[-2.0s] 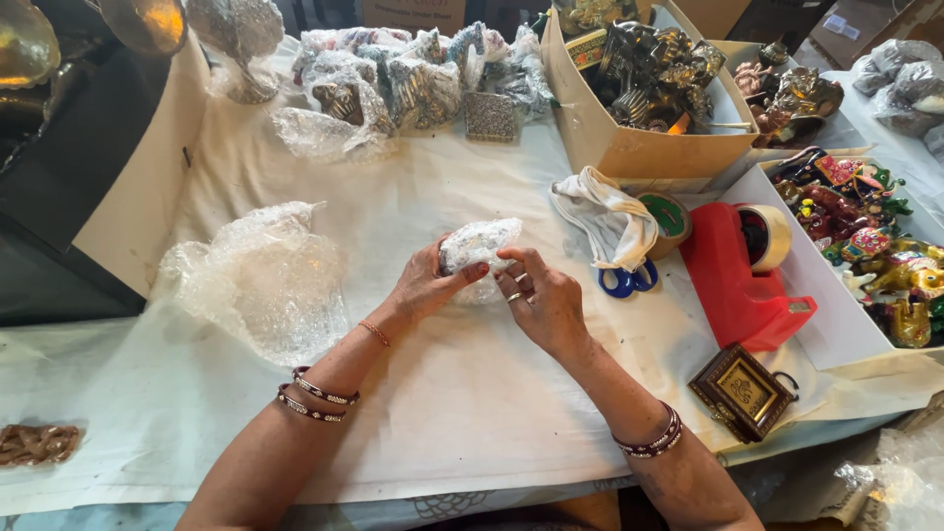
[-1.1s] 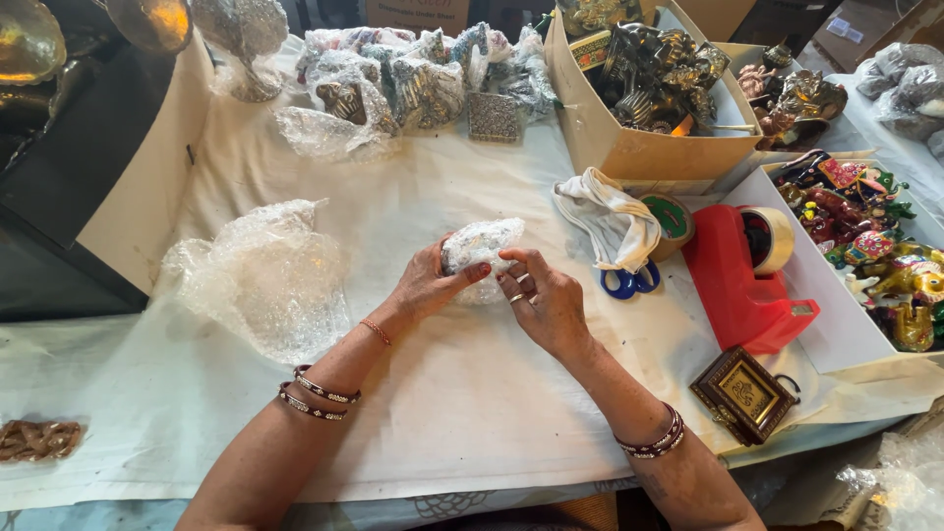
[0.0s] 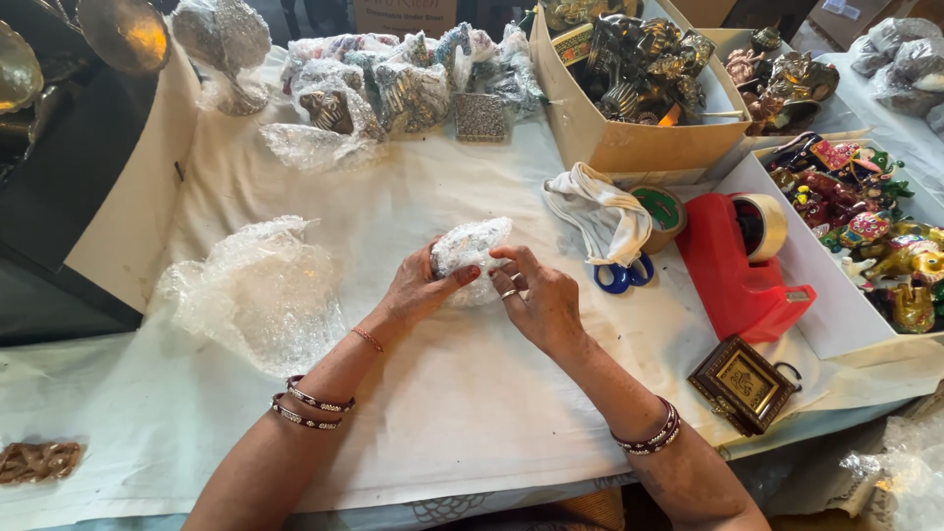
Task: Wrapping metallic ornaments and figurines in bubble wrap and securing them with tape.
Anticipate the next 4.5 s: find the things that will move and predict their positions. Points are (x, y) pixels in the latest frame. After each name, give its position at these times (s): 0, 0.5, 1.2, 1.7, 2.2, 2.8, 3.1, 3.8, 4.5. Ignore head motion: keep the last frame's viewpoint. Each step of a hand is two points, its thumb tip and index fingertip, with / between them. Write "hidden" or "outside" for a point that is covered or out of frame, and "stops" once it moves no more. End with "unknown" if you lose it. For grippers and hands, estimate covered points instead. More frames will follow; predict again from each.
right hand: (495, 276)/(496, 253) (495, 274)/(500, 251) (494, 278)/(493, 270) (491, 278)/(491, 269) (490, 282)/(490, 271) (512, 254)/(520, 239) (490, 270)/(505, 219) stops

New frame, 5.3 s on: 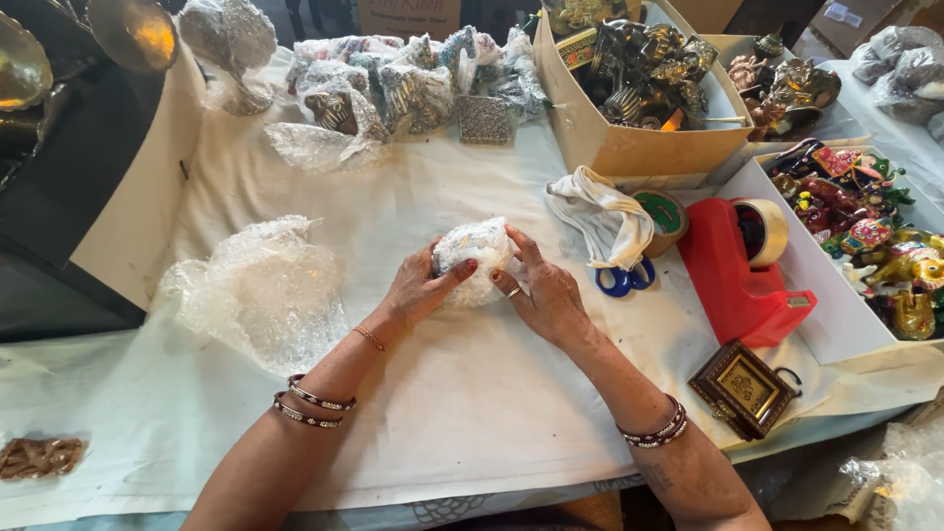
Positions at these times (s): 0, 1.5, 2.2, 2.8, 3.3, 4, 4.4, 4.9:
bubble-wrapped silver swan figurine: (475, 258) (465, 259) (464, 257) (472, 251) (472, 247) (461, 242) (500, 243) (495, 257)
left hand: (473, 263)/(468, 243) (475, 263)/(468, 246) (475, 261)/(469, 244) (473, 262)/(467, 247) (474, 266)/(467, 246) (478, 266)/(453, 239) (510, 315)/(490, 249) (490, 269)/(454, 220)
right hand: (495, 276)/(511, 224) (495, 269)/(510, 232) (501, 268)/(510, 232) (501, 268)/(510, 234) (510, 270)/(519, 251) (496, 276)/(502, 249) (489, 281)/(526, 219) (518, 256)/(513, 235)

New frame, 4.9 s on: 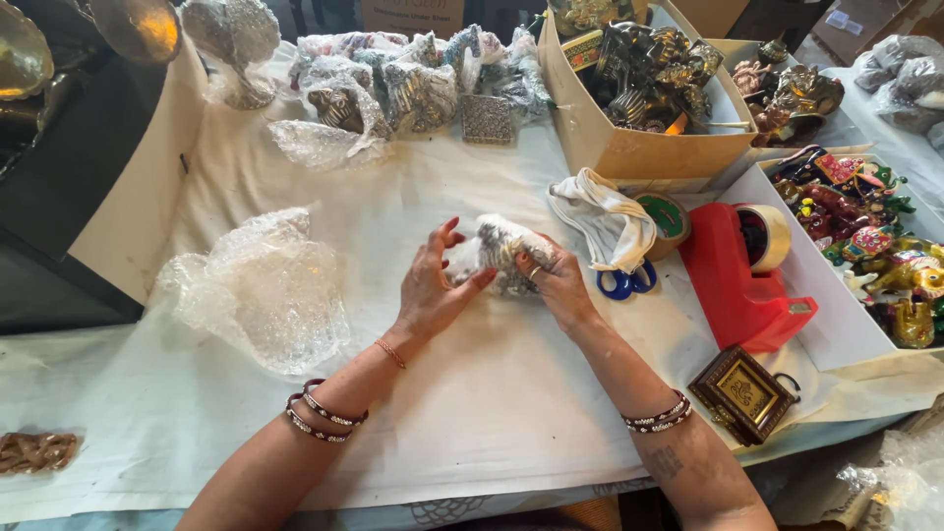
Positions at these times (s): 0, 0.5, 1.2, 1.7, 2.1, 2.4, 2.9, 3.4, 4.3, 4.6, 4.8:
bubble-wrapped silver swan figurine: (501, 254) (479, 265) (357, 226) (410, 97) (395, 87) (439, 90) stops
loose bubble wrap sheet: (261, 289) (261, 289) (261, 289) (261, 289) (261, 289) (261, 289) (261, 289) (428, 274) (453, 250) (480, 271) (479, 274)
left hand: (489, 267)/(454, 218) (490, 280)/(465, 242) (401, 219)/(376, 194) (441, 103)/(405, 90) (411, 129)/(398, 92) (417, 211)/(417, 184) (308, 255)/(263, 187) (443, 245)/(429, 209) (403, 231)/(380, 197) (466, 298)/(448, 228) (460, 277)/(454, 245)
right hand: (517, 255)/(513, 234) (496, 273)/(494, 248) (447, 281)/(452, 278) (408, 326)/(413, 318) (398, 340)/(404, 333) (422, 315)/(429, 308) (477, 278)/(481, 276) (491, 260)/(482, 264) (529, 236)/(526, 237) (510, 245)/(510, 246) (528, 233)/(525, 234)

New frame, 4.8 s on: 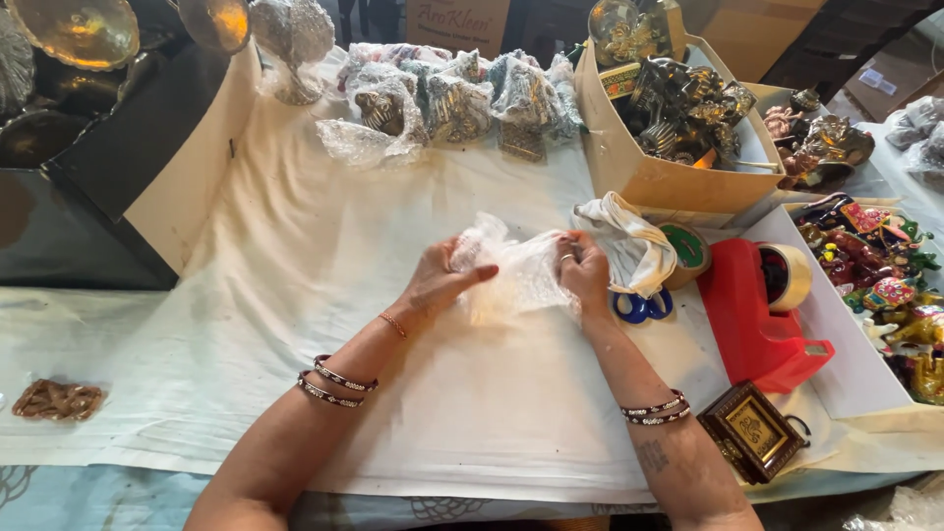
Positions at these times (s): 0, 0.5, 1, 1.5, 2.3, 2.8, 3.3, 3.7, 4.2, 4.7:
loose bubble wrap sheet: (513, 268) (502, 224) (514, 238) (509, 248) (501, 237) (496, 240) (502, 242) (496, 243) (494, 229) (514, 210)
loosely bubble-wrapped ribbed metal ornament: (373, 119) (373, 119) (373, 119) (373, 119) (373, 119) (373, 119) (373, 119) (373, 119) (373, 119) (406, 98)
left hand: (496, 269)/(492, 241) (453, 217)/(424, 186) (486, 251)/(461, 198) (490, 279)/(489, 250) (501, 279)/(498, 261) (454, 251)/(452, 231) (476, 260)/(462, 233) (412, 210)/(401, 191) (416, 154)/(396, 112) (419, 134)/(409, 107)
right hand: (559, 240)/(556, 240) (556, 242)/(569, 225) (512, 288)/(505, 271) (505, 289)/(505, 269) (504, 296)/(497, 260) (499, 297)/(494, 272) (495, 306)/(492, 254) (493, 301)/(492, 266) stops

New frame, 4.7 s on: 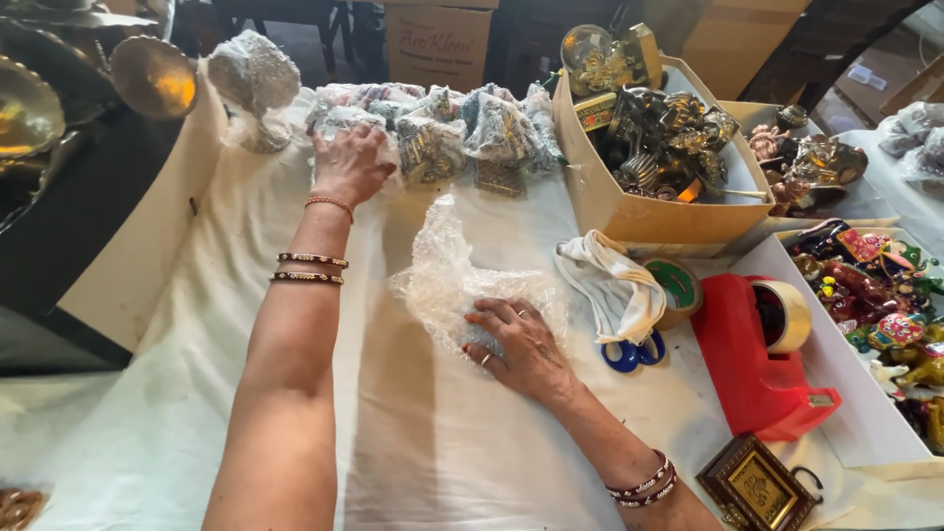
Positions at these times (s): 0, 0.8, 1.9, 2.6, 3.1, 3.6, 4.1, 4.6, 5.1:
loosely bubble-wrapped ribbed metal ornament: (357, 153) (367, 182) (360, 226) (352, 226) (354, 224) (353, 231) (368, 213) (383, 217) (386, 209)
left hand: (394, 168)/(383, 141) (395, 165)/(359, 164) (386, 232)/(387, 222) (385, 237)/(381, 234) (385, 224)/(392, 222) (380, 273)/(382, 221) (369, 177)/(372, 188) (372, 178)/(373, 197) (400, 239)/(380, 200)

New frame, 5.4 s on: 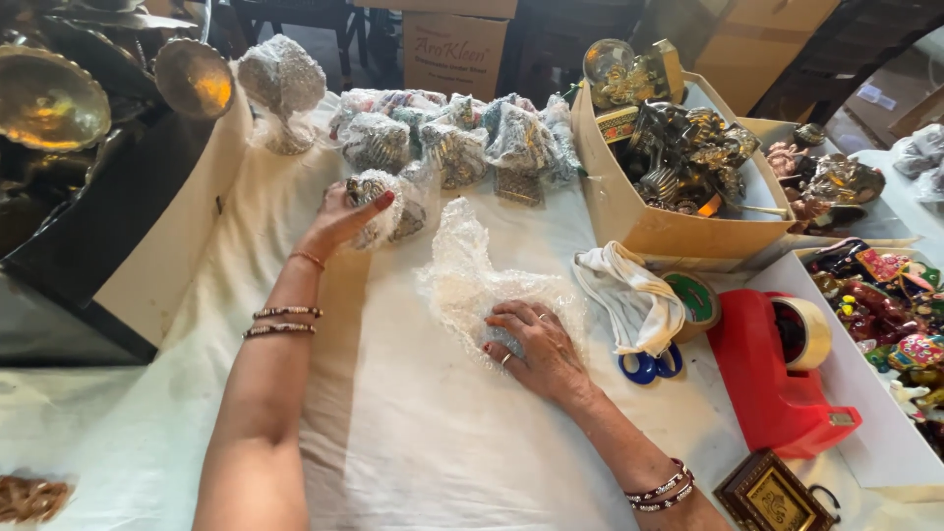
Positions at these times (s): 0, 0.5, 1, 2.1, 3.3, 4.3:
left hand: (392, 199)/(381, 193) (352, 166)/(338, 169) (397, 202)/(388, 201) (370, 175)/(350, 178) (325, 178)/(310, 174) (369, 202)/(314, 179)

